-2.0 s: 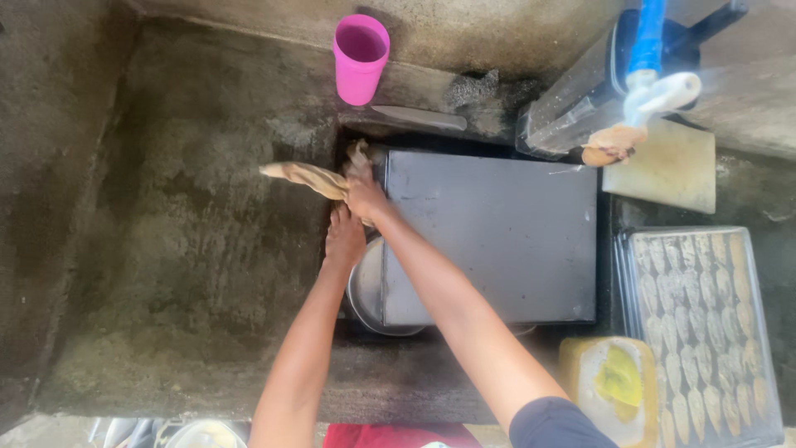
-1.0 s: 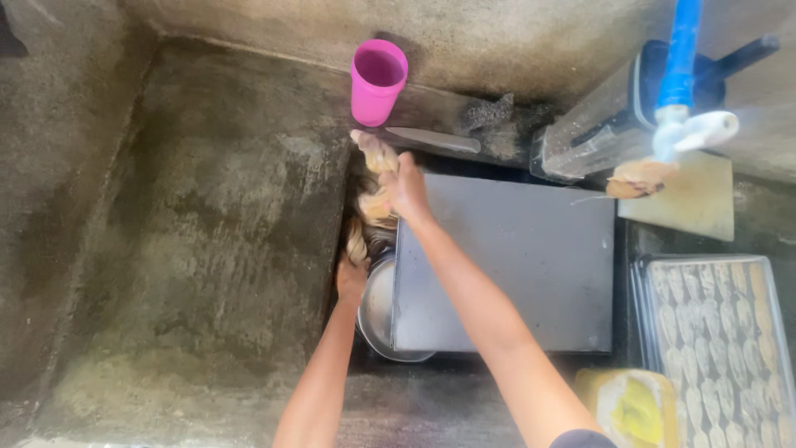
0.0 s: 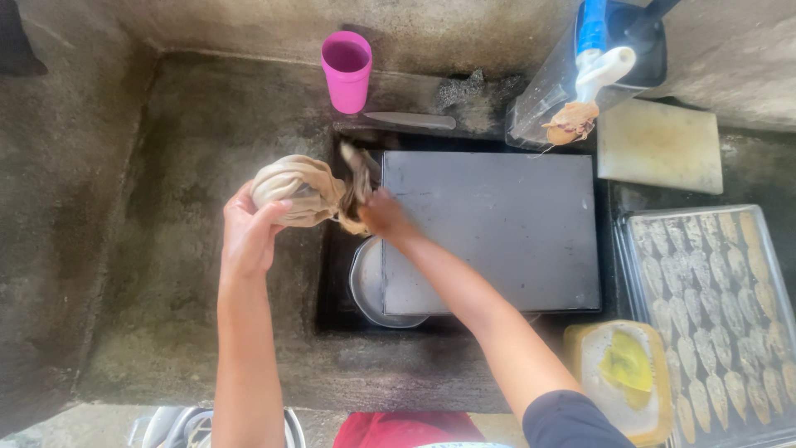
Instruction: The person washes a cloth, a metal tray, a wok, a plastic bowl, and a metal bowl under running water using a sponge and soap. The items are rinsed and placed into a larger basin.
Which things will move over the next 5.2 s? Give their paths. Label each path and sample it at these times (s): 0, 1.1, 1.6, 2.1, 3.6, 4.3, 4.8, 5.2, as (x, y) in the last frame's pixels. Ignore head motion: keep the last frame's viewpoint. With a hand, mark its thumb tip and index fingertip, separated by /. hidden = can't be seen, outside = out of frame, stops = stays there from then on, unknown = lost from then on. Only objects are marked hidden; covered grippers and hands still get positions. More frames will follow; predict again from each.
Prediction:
beige cloth: (313, 193) (364, 173) (368, 171) (342, 145) (365, 190) (362, 215) (353, 176) (363, 199)
left hand: (287, 203)/(284, 177) (345, 169)/(334, 152) (364, 206)/(361, 183) (319, 146)/(312, 138) (347, 199)/(335, 159) (349, 186)/(357, 176) (343, 185)/(337, 175) (348, 207)/(343, 183)
right hand: (367, 219)/(370, 218) (375, 190)/(370, 183) (380, 167)/(380, 160) (358, 148)/(374, 109) (378, 189)/(366, 183) (370, 183)/(375, 176) (361, 166)/(353, 157) (375, 196)/(371, 188)

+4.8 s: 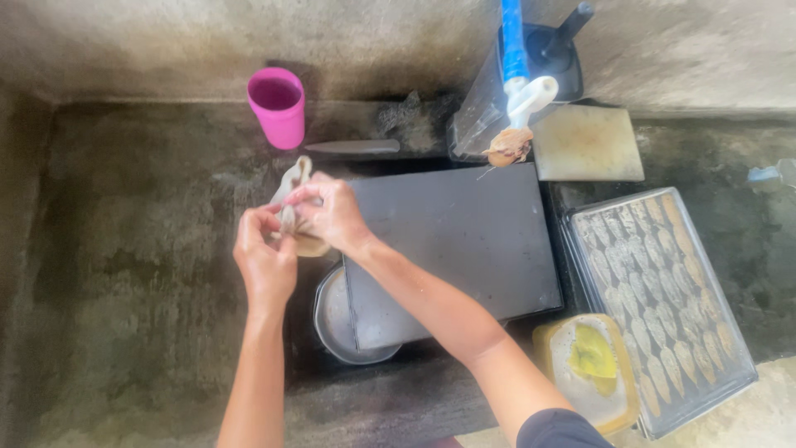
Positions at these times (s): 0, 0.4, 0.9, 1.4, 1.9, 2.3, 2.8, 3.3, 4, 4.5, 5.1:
beige cloth: (295, 212) (304, 230) (303, 221) (302, 212) (295, 213) stops
left hand: (286, 235)/(278, 226) (294, 250)/(286, 226) (317, 262)/(306, 251) (302, 228)/(267, 197) (168, 386)/(168, 369) outside outside outside outside outside outside
right hand: (302, 211)/(292, 203) (322, 232)/(316, 225) (304, 232)/(301, 211) (314, 204)/(296, 188) (174, 360)/(184, 360) outside outside outside outside outside outside

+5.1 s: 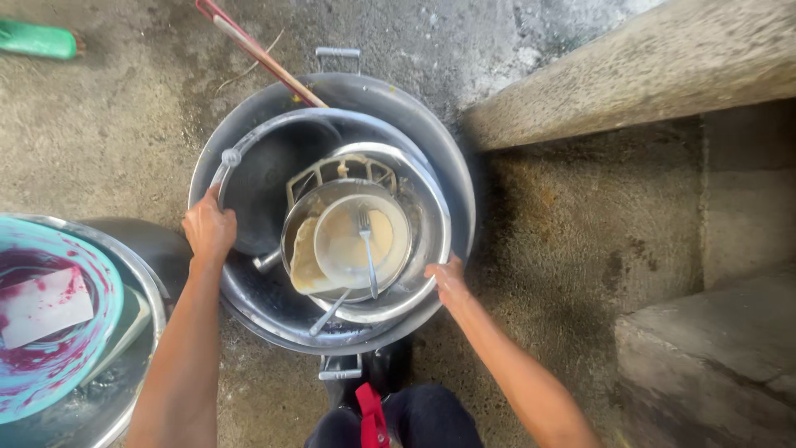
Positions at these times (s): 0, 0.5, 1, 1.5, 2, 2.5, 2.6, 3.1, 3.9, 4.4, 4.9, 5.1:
metal wok: (284, 184) (293, 213) (356, 291) (468, 240) (623, 266) (676, 274) (751, 288) outside outside outside stops
metal bowl stacked with dirty dishes: (366, 234) (386, 272) outside outside outside outside outside outside outside outside stops
left hand: (225, 211)/(217, 181) (222, 232)/(218, 202) (233, 288)/(235, 250) (353, 267)/(347, 252) (534, 294)/(529, 275) (604, 320)/(598, 284) (663, 335)/(661, 297) outside (731, 341)/(723, 333) outside outside outside
right hand: (426, 272)/(430, 247) (430, 299)/(432, 279) (494, 411)/(494, 381) outside outside (777, 403)/(761, 391) outside outside outside outside outside outside

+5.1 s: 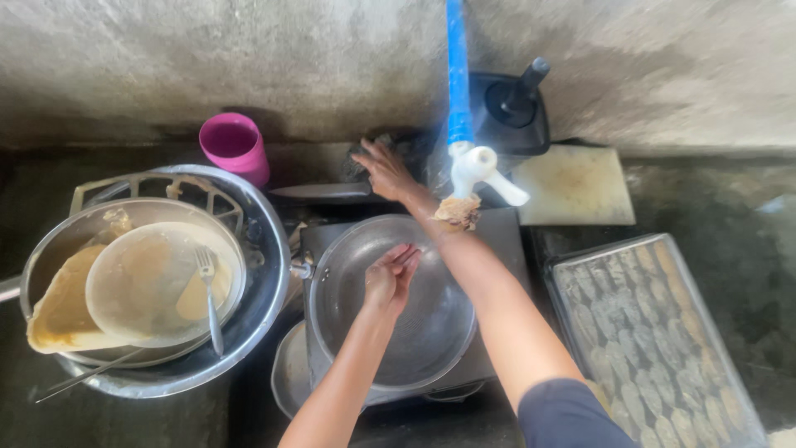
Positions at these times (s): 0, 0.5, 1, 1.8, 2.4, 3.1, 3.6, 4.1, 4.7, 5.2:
metal wok: (392, 302) (386, 301) (385, 294) (428, 301) (431, 310) (422, 301) (422, 312) (419, 311) (440, 330) (440, 330)
steel wool scrubber: (364, 158) (368, 194) (486, 201) (394, 243) (369, 270) (395, 240) (359, 277) (416, 240) (441, 320) (441, 320)
clear blender jar with black lid: (498, 131) (498, 131) (506, 124) (519, 131) stops
left hand: (401, 269)/(406, 249) (332, 309)/(293, 282) (315, 313)/(296, 285) (354, 300)/(348, 271) (362, 295)/(348, 269) (356, 311)/(344, 307) (355, 300)/(350, 291) (350, 304)/(343, 293) (427, 213)/(430, 204) (424, 189)/(432, 182)
right hand: (373, 180)/(354, 158) (378, 204)/(374, 180) (480, 218)/(473, 190) (395, 253)/(377, 229) (381, 273)/(367, 252) (395, 229)/(397, 212) (382, 247)/(372, 229) (415, 250)/(414, 221) (411, 206)/(422, 192) (413, 204)/(423, 189)

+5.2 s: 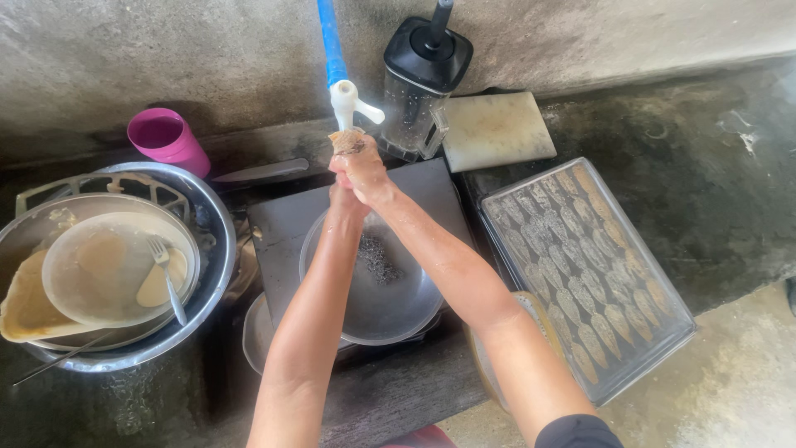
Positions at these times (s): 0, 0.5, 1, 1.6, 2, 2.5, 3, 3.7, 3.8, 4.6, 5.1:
metal wok: (376, 268) (374, 273) (364, 251) (364, 261) (360, 257) (357, 249) (343, 234) (343, 233) (347, 231) (348, 233) (352, 239)
steel wool scrubber: (376, 259) (379, 239) (304, 225) (295, 247) (350, 210) (362, 198) (300, 249) (362, 234) (377, 199) (358, 187) (368, 292)
left hand: (350, 155)/(357, 149) (323, 243)/(322, 215) (306, 260)/(295, 241) (304, 270)/(302, 260) (305, 282)/(298, 258) (306, 280)/(296, 252) (294, 267)/(283, 240) (296, 270)/(284, 242) (301, 265)/(287, 239) stops
right hand: (330, 163)/(337, 148) (376, 255)/(367, 243) (317, 224)/(300, 208) (312, 243)/(290, 231) (346, 207)/(344, 187) (357, 197)/(359, 166) (318, 256)/(299, 240) (361, 239)/(367, 231) (371, 205)/(368, 192) (344, 184)/(349, 171) (373, 321)/(357, 291)

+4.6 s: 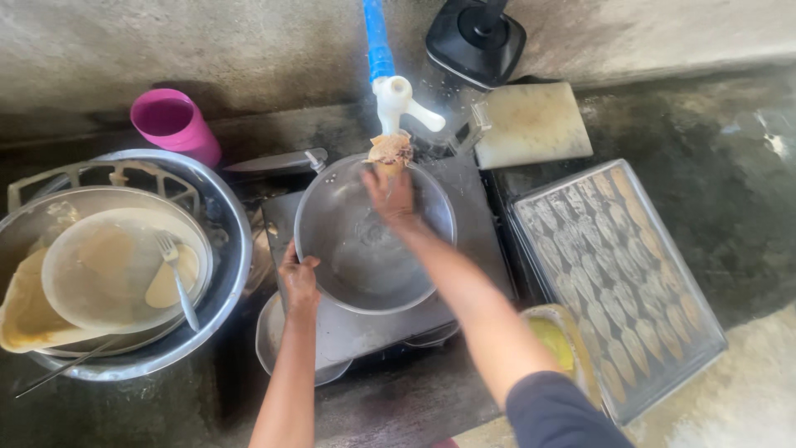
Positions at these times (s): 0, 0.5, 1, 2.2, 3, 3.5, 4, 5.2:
metal wok: (374, 234) (375, 236) (399, 254) (388, 222) (383, 207) (345, 193) (355, 202) (370, 211)
steel wool scrubber: (386, 184) (394, 297) (459, 226) (402, 161) (370, 203) (406, 184) (388, 211) (346, 188)
left hand: (315, 261)/(304, 236) (315, 259)/(304, 235) (328, 254)/(348, 242) (318, 223)/(338, 227) (316, 213)/(340, 205) (301, 229)/(321, 210) (314, 245)/(336, 224) (326, 246)/(347, 230)
right hand: (366, 177)/(372, 163) (396, 325)/(380, 293) (458, 261)/(435, 238) (367, 154)/(381, 145) (351, 219)/(352, 219) (401, 180)/(399, 186) (371, 204)/(373, 209) (338, 208)/(344, 210)

